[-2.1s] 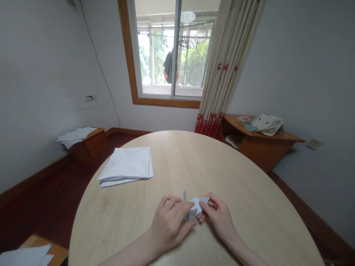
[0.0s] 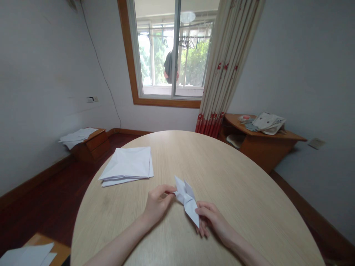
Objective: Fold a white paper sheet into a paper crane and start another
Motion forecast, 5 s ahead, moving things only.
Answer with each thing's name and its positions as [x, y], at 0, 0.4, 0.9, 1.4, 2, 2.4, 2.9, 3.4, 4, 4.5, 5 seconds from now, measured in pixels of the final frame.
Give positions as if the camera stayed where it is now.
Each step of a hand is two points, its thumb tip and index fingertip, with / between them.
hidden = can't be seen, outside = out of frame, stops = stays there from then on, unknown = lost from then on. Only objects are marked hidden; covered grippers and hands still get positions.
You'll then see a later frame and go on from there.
white paper crane: [187, 199] [187, 197] [187, 205] [189, 205] [189, 208] [193, 215] [193, 218] [189, 213] [190, 227] [186, 202] [192, 201]
left hand: [172, 193]/[176, 192] [172, 193]/[177, 194] [178, 199]/[181, 198] [181, 196]/[184, 196] [183, 202]/[186, 206] [188, 211]/[191, 213] [187, 214]/[188, 220] [184, 208]/[184, 213] [184, 202]/[176, 203] [176, 190]/[172, 197] [182, 194]/[179, 201]
right hand: [193, 208]/[196, 218] [193, 205]/[198, 215] [198, 208]/[193, 191] [195, 199]/[193, 202] [201, 199]/[201, 190] [196, 201]/[199, 204] [197, 202]/[197, 200] [195, 206]/[191, 204] [193, 212]/[195, 219] [204, 194]/[199, 186] [201, 194]/[200, 200]

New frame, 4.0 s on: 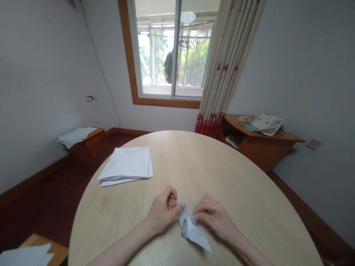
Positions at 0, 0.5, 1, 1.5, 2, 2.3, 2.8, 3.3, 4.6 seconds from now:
white paper crane: [190, 228] [186, 202] [191, 201] [217, 178] [239, 183] [240, 182] [244, 183] stops
left hand: [183, 203]/[176, 203] [175, 190]/[171, 197] [182, 195]/[178, 202] [195, 174]/[196, 183] [215, 183]/[221, 190] [217, 181]/[220, 186] [224, 179]/[224, 182] [229, 179]/[229, 181] [158, 182]/[162, 179]
right hand: [193, 213]/[195, 220] [204, 194]/[199, 186] [201, 195]/[200, 201] [233, 174]/[230, 180] [253, 178]/[255, 189] [253, 178]/[255, 188] [258, 179]/[256, 185] [258, 180]/[257, 185] [198, 171]/[195, 169]

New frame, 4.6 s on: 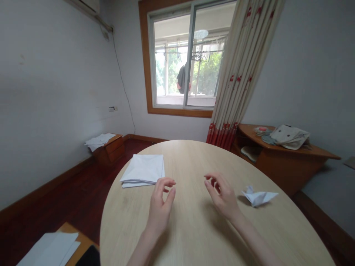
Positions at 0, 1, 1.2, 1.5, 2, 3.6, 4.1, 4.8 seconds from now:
creased white paper sheet: [145, 168] [145, 168] [145, 166] [146, 163] [146, 158] [189, 232] [190, 228] [193, 212]
left hand: [173, 187]/[176, 185] [147, 203]/[151, 202] [146, 204]/[150, 203] [145, 204]/[150, 203] [143, 197]/[147, 193] [172, 215]/[176, 213] [185, 226]/[182, 207] [191, 219]/[192, 198]
right hand: [207, 181]/[204, 179] [151, 189]/[151, 182] unknown

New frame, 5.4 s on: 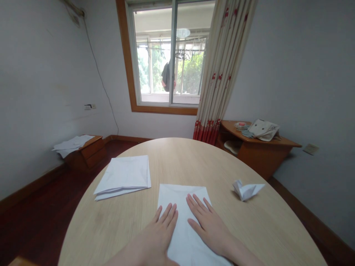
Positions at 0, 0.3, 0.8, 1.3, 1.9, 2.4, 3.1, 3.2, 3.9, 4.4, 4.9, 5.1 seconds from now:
creased white paper sheet: [184, 222] [184, 223] [185, 220] [185, 214] [188, 208] [188, 208] [186, 208] stops
left hand: outside/[180, 213] outside/[183, 220] [169, 237]/[182, 234] [177, 220]/[183, 223] [167, 199]/[166, 210] [169, 205]/[164, 190] [168, 210]/[166, 185] [167, 209]/[168, 186] [183, 221]/[177, 197] [182, 221]/[183, 201] [173, 218]/[181, 204] [170, 221]/[176, 202]
right hand: [188, 220]/[184, 200] [187, 224]/[179, 212] [191, 224]/[182, 214] [196, 225]/[187, 224] [224, 195]/[195, 198] [199, 208]/[196, 204] [203, 206]/[206, 185] [203, 207]/[203, 186] [189, 219]/[184, 198] [189, 218]/[183, 199] [198, 215]/[189, 200] [202, 215]/[193, 199]

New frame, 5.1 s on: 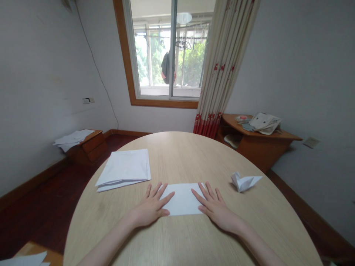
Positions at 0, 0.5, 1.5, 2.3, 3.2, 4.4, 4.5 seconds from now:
creased white paper sheet: [183, 199] [184, 199] [188, 197] [186, 194] [180, 193] [179, 214] [180, 213]
left hand: [169, 210]/[175, 193] [162, 215]/[170, 191] [169, 201]/[173, 186] [170, 204]/[173, 186] [154, 180]/[151, 167] [170, 213]/[171, 199] [174, 220]/[174, 197]
right hand: [200, 205]/[192, 190] [208, 207]/[199, 188] [210, 207]/[204, 184] unknown

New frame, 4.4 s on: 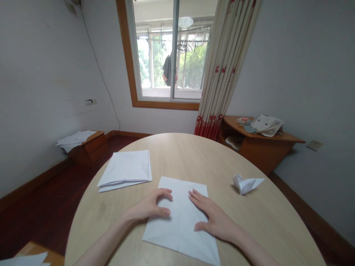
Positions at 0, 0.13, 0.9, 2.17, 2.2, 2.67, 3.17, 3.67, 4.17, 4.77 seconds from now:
creased white paper sheet: [181, 216] [181, 215] [183, 215] [184, 210] [184, 210] [185, 209] [185, 209] [185, 208] [190, 205] [188, 206]
left hand: [172, 215]/[172, 201] [175, 221]/[175, 198] [171, 210]/[175, 199] [174, 259]/[182, 210] [175, 258]/[182, 211] [174, 253]/[183, 227] [172, 245]/[180, 238] [161, 232]/[178, 225] [161, 222]/[179, 210] [178, 227]/[182, 209]
right hand: [192, 232]/[188, 196] [192, 231]/[187, 197] [193, 244]/[181, 206] [191, 226]/[182, 204] [191, 226]/[182, 203] unknown

